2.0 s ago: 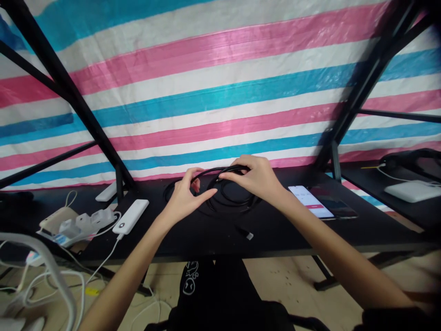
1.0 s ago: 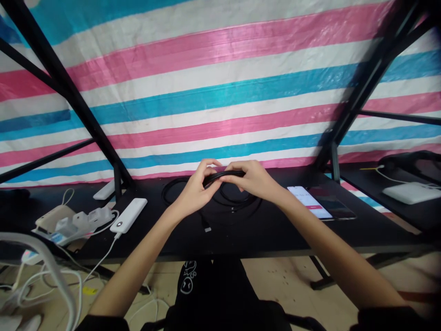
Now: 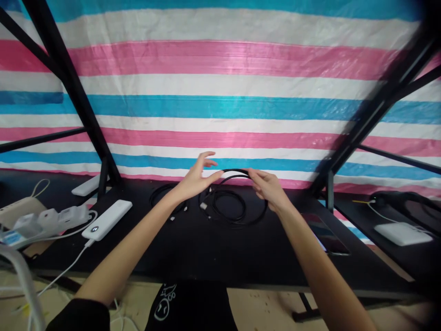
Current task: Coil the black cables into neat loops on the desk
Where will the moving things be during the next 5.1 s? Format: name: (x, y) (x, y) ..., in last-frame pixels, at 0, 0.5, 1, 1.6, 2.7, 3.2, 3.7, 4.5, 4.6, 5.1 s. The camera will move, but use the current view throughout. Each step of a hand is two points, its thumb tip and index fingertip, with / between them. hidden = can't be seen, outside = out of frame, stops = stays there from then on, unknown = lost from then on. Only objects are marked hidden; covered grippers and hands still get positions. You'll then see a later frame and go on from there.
black cable with silver plugs: (233, 196) (228, 205) (224, 204) stops
black HDMI cable: (166, 197) (166, 197) (172, 193) (171, 195) (198, 234) (208, 227) (180, 218) (173, 215) (176, 213) (198, 215)
left hand: (221, 172)/(216, 156) (211, 204)/(210, 195) (187, 203)/(180, 204) (185, 200)/(182, 211) (130, 211)/(134, 215) (110, 202)/(106, 205) (120, 186)/(123, 182) (114, 187)/(114, 187) (122, 189)/(120, 190) (126, 201)/(124, 206)
right hand: (248, 170)/(246, 178) (239, 187)/(239, 193) (235, 196)/(234, 191) (214, 212)/(211, 207) (299, 241)/(300, 242) (325, 212)/(332, 219) (242, 221)/(247, 216) (220, 194)/(219, 205) (234, 181)/(231, 192) (269, 167)/(262, 173)

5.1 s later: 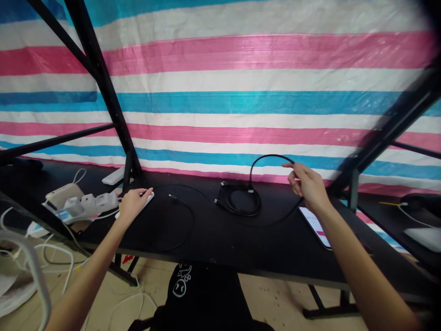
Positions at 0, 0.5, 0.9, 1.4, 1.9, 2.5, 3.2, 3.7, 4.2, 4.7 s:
black HDMI cable: (224, 204) (244, 213) (255, 201) (225, 201) (219, 201) (223, 188) (223, 158) (208, 163) (159, 150) (207, 191)
left hand: (153, 190)/(151, 195) (159, 210)/(159, 209) (171, 216)/(168, 206) (237, 170)/(231, 165) (212, 163)/(199, 175) (203, 161)/(196, 159) (231, 147)/(241, 128) (226, 143)/(216, 130) (152, 115)/(172, 113) (141, 152)/(188, 168)
right hand: (295, 161)/(287, 168) (312, 151)/(301, 156) (312, 149)/(306, 150) (244, 158)/(240, 154) (238, 173)/(242, 179) (270, 133)/(256, 149) (233, 107)/(215, 94) (262, 193)/(273, 158) (242, 216)/(236, 205) (268, 163)/(258, 161)

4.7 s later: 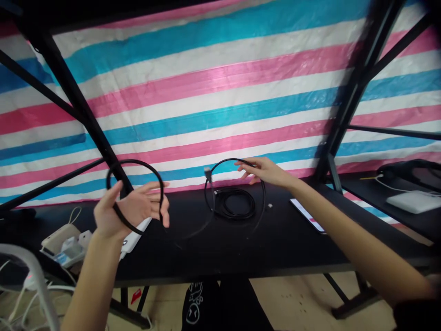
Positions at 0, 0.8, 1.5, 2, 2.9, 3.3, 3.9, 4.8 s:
black HDMI cable: (189, 202) (214, 209) (217, 198) (215, 209) (187, 180) (205, 205) (225, 232) (220, 232)
left hand: (124, 182)/(167, 187) (206, 190)/(201, 203) (188, 168)/(188, 191) (176, 188)/(177, 202) (138, 178)/(152, 198) (160, 197)/(166, 214) (190, 209)/(195, 214) (187, 209)/(191, 208)
right hand: (239, 168)/(233, 167) (205, 190)/(196, 187) (205, 230)/(198, 194) (228, 239)/(224, 238) (242, 223)/(241, 215) (230, 204)/(223, 203) (244, 201)/(217, 217) (254, 195)/(237, 194)

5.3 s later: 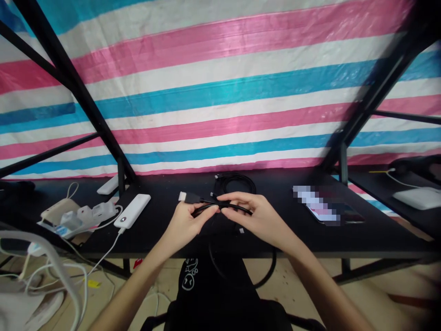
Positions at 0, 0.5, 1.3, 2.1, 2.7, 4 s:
black HDMI cable: (236, 232) (235, 222) (224, 218) (238, 201) (233, 207) (226, 185)
left hand: (217, 208)/(219, 210) (194, 202)/(191, 203) (193, 193)/(189, 203) (164, 185)/(163, 188) unknown
right hand: (225, 210)/(218, 201) (250, 191)/(241, 183) (265, 211)/(271, 181) (265, 191)/(274, 206) (264, 178)/(282, 197) (231, 141)/(246, 155)

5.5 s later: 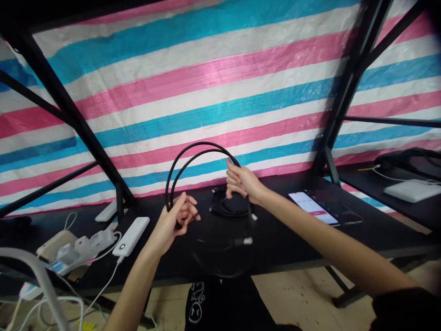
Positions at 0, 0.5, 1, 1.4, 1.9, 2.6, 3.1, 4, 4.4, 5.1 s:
black HDMI cable: (208, 204) (221, 193) (205, 194) (215, 183) (217, 181) (196, 186) (211, 186) (203, 190) (201, 193) (202, 209)
left hand: (186, 192)/(194, 203) (210, 204)/(201, 193) (173, 191)/(184, 201) (187, 209)/(190, 218) (130, 200)/(130, 218) (139, 186)/(149, 204) (185, 220)/(167, 190) (170, 185)/(168, 180) (159, 177)/(163, 177) (159, 181)/(161, 191)
right hand: (224, 156)/(241, 180) (238, 157)/(245, 179) (221, 187)/(219, 191) (240, 148)/(257, 166) (267, 163)/(284, 185) (227, 196)/(220, 207) (238, 174)/(234, 194) (235, 162)/(235, 176) (225, 163)/(217, 160) (226, 170)/(217, 166)

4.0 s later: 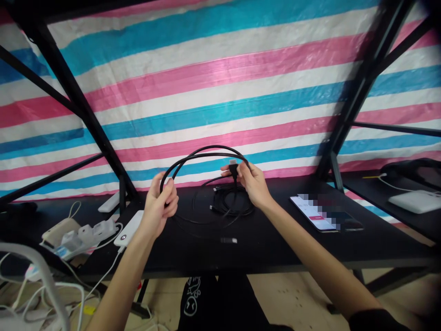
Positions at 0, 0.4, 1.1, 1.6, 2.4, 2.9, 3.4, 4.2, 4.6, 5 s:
black HDMI cable: (207, 186) (204, 189) (205, 204) (213, 181) (219, 223) (216, 219) (220, 227) (218, 231) (211, 230) (219, 240)
left hand: (175, 179)/(173, 174) (164, 171)/(168, 171) (164, 174)/(166, 184) (190, 199)/(208, 206) (198, 219)/(199, 218) (189, 223)/(202, 229) (183, 226)/(185, 233) (204, 236)/(202, 230) (194, 238)/(193, 232) (204, 242)/(210, 237)
right hand: (240, 161)/(239, 174) (230, 161)/(221, 157) (231, 167)/(222, 163) (247, 159)/(241, 160) (238, 215)/(228, 219) (229, 210)/(228, 223) (237, 215)/(232, 229) (230, 211)/(232, 229) (241, 220)/(228, 218) (236, 230)/(237, 235)

